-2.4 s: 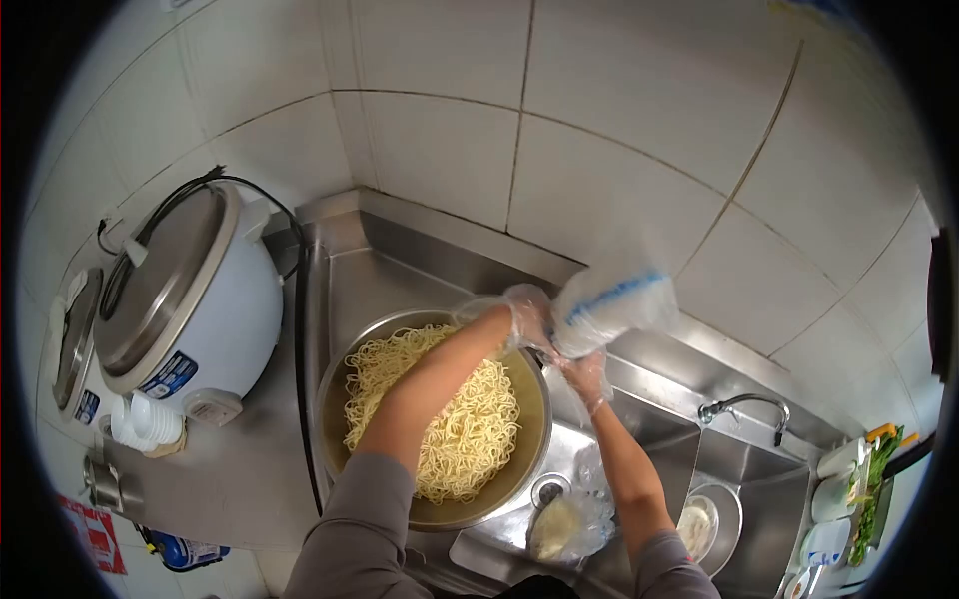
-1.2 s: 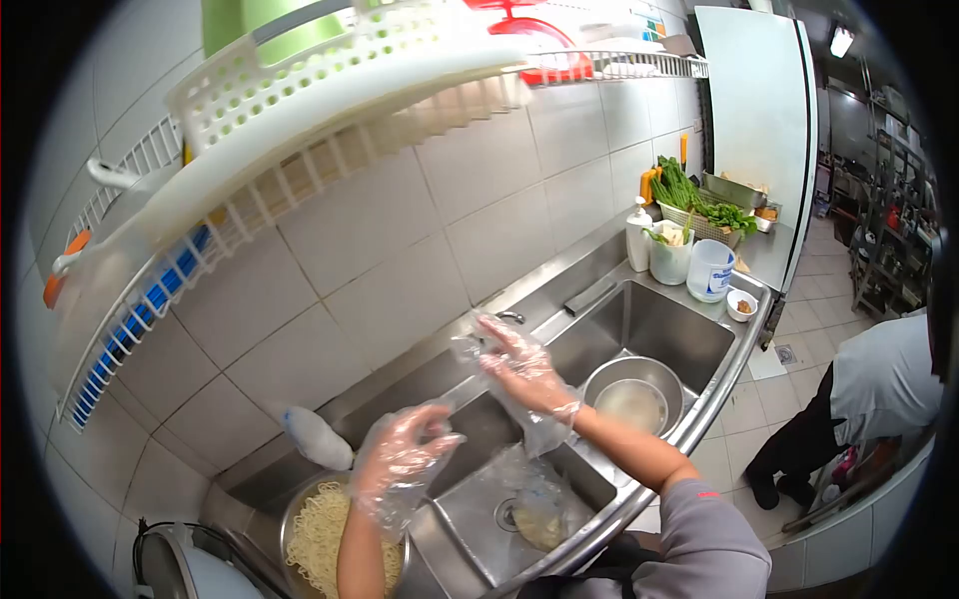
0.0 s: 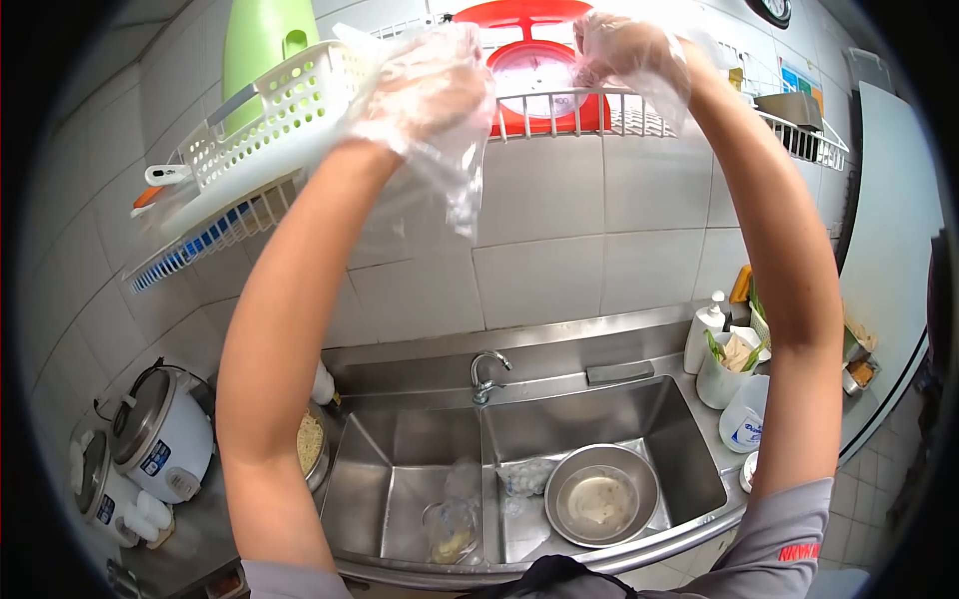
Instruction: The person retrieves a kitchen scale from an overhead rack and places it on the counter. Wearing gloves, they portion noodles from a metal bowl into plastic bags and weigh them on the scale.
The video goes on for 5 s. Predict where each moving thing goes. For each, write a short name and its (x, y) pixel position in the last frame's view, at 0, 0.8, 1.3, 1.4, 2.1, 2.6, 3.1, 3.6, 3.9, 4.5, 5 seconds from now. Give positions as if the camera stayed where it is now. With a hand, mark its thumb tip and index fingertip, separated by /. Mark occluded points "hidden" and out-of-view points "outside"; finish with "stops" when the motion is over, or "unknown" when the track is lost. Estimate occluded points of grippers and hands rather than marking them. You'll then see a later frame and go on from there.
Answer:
red kitchen scale: (533, 75) (537, 84) (557, 79) (553, 75) outside (97, 453) (190, 525) (194, 519) (192, 515) (183, 508) (183, 508)
left hand: (479, 76)/(468, 64) (497, 74)/(494, 70) (527, 46)/(528, 60) (543, 59)/(530, 67) (477, 47)/(463, 35) unknown
right hand: (578, 81)/(598, 66) (579, 71)/(588, 82) (574, 56)/(579, 58) (575, 53)/(579, 54) (593, 46)/outside (148, 482)/(121, 400) (215, 536)/(211, 510) (219, 523)/(214, 504) (218, 512)/(213, 500) (161, 421)/(156, 396) (148, 437)/(148, 416)

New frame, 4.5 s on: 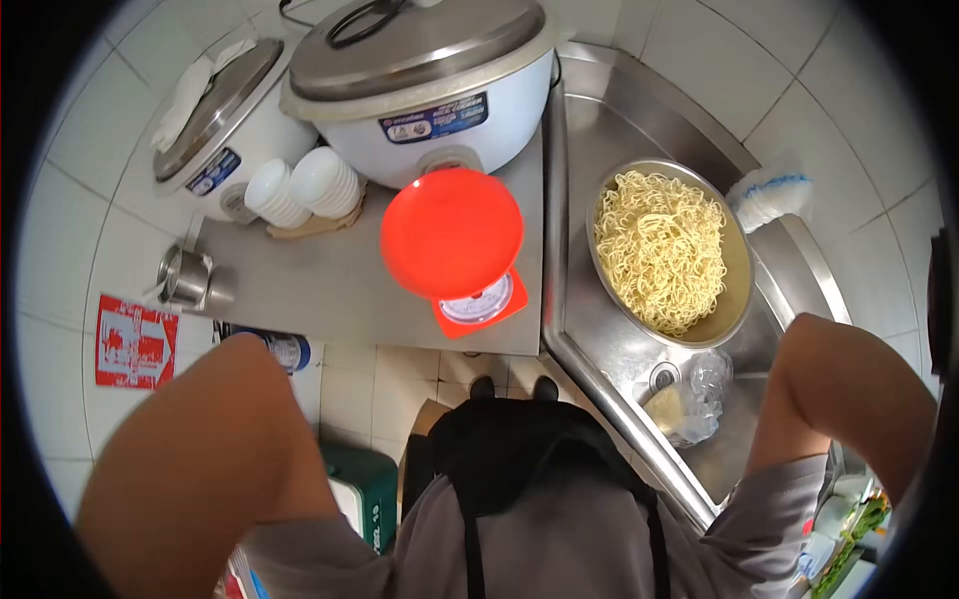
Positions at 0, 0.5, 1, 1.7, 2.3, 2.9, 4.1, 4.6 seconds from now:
clear plastic bag: hidden hidden hidden hidden (757, 242) (681, 270) (671, 146) (654, 124)
handful of yellow noodles: hidden hidden hidden hidden hidden hidden (727, 221) (750, 176)
right hand: (840, 276)/(854, 199) (850, 348)/(870, 277) (610, 279)/(616, 259) (845, 163)/(840, 166) (826, 228)/(797, 214) (707, 278)/(690, 274) (735, 174)/(735, 162) (772, 157)/(775, 131)

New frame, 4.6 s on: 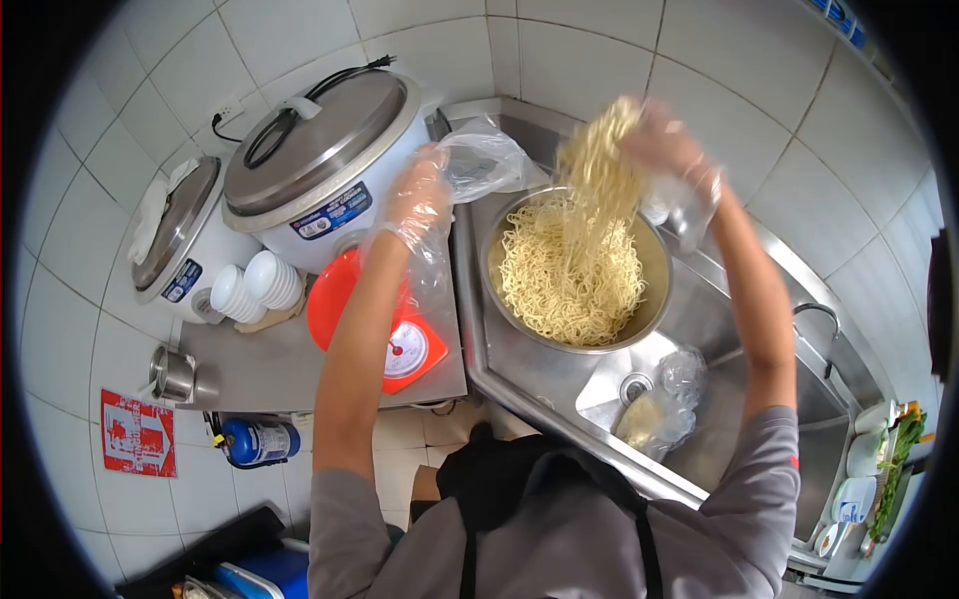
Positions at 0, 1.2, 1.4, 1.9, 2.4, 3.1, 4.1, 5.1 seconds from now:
clear plastic bag: (489, 162) (571, 237) (562, 203) (570, 201) (545, 206) (547, 140) (523, 209) (579, 229)
handful of yellow noodles: (602, 168) (579, 247) (587, 218) (607, 215) (570, 231) (606, 64) (562, 231) (589, 254)
left hand: (438, 176)/(444, 152) (560, 215)/(570, 179) (571, 190)/(565, 152) (597, 181)/(585, 149) (570, 173)/(542, 136) (552, 129)/(558, 117) (532, 201)/(523, 161) (581, 228)/(593, 181)
right hand: (613, 140)/(617, 113) (561, 197)/(564, 198) (583, 171)/(587, 173) (616, 166)/(614, 155) (579, 257)/(586, 234) outside (578, 216)/(584, 208) (579, 219)/(574, 207)

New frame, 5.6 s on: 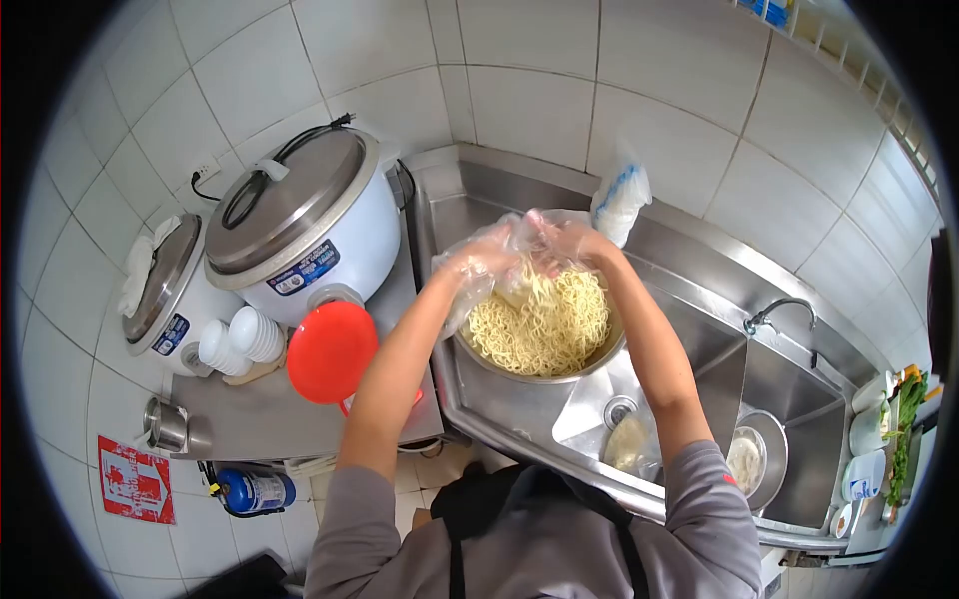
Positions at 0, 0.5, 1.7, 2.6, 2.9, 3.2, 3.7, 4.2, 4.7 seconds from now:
clear plastic bag: (518, 270) (530, 269) (505, 300) (469, 215) (449, 176) (497, 241) (520, 292) (515, 298) (501, 302)
handful of yellow noodles: (527, 285) (534, 280) (514, 299) (498, 251) (502, 180) (506, 218) (529, 284) (519, 305) (507, 306)
left hand: (514, 261)/(511, 223) (543, 284)/(522, 242) (525, 300)/(512, 292) (469, 192)/(459, 175) (470, 144)/(457, 123) (504, 214)/(520, 183) (520, 283)/(519, 247) (515, 280)/(513, 246) (503, 292)/(502, 248)
right hand: (532, 217)/(541, 251) (567, 218)/(546, 218) (564, 219)/(563, 211) (522, 327)/(516, 314) (566, 170)/(566, 174) (520, 206)/(507, 195) (544, 312)/(558, 249) (524, 215)/(522, 203) (525, 297)/(529, 268)

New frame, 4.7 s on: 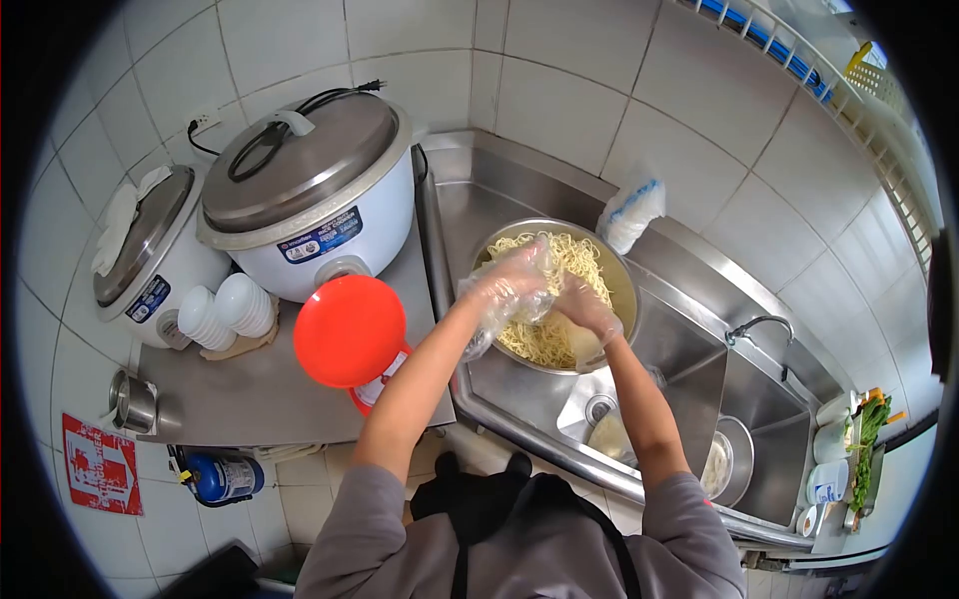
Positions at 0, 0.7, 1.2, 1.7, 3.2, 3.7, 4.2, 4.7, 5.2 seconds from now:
clear plastic bag: (533, 292) (540, 271) (557, 302) (549, 229) (330, 304) (415, 230) (552, 266) (552, 280) (535, 288)
handful of yellow noodles: (539, 297) (547, 276) (558, 310) (549, 253) (342, 328) (404, 263) (558, 287) (553, 299) (533, 300)
handful of yellow noodles: hidden hidden hidden hidden (587, 225) (631, 139) (556, 224) (556, 257) (545, 275)
left hand: (540, 283)/(538, 239) (539, 279)/(543, 256) (543, 281)/(553, 273) (521, 226)/(525, 193) (286, 299)/(287, 264) (392, 198)/(395, 156) (559, 256)/(560, 228) (545, 279)/(550, 253) (541, 271)/(536, 230)
right hand: (554, 289)/(559, 263) (569, 267)/(554, 196) (576, 278)/(578, 262) (589, 164)/(591, 175) (596, 188)/(591, 181) (656, 59)/(647, 49) (585, 221)/(585, 192) (584, 268)/(568, 244) (553, 308)/(549, 260)

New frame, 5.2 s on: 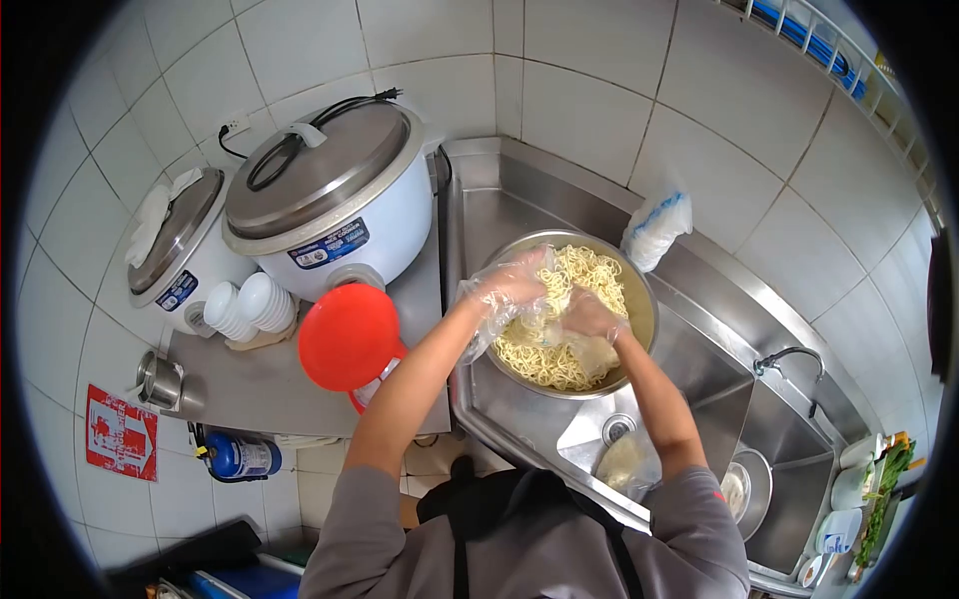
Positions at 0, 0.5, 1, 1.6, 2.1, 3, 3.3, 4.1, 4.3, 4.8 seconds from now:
clear plastic bag: (535, 307) (542, 297) (533, 284) (536, 302) (533, 299) (528, 309) (532, 311) (528, 313) stops
handful of yellow noodles: (554, 292) (549, 253) (539, 257) (564, 254) (524, 218) (547, 277) (576, 237) (574, 198) (614, 178) (546, 279)
left hand: (541, 290)/(542, 245) (557, 289)/(554, 245) (538, 282)/(538, 228) (536, 286)/(529, 234) (537, 284)/(541, 252) (521, 289)/(527, 247) (532, 291)/(538, 246) (531, 294)/(527, 241) (522, 294)/(519, 247) (512, 303)/(510, 254)
right hand: (560, 327)/(561, 275) (549, 272)/(558, 249) (556, 260)/(560, 231) (587, 204)/(568, 171) (547, 178)/(545, 179) (566, 285)/(565, 267) (595, 172)/(615, 174) outside (691, 24)/(668, 12) (557, 307)/(557, 287)

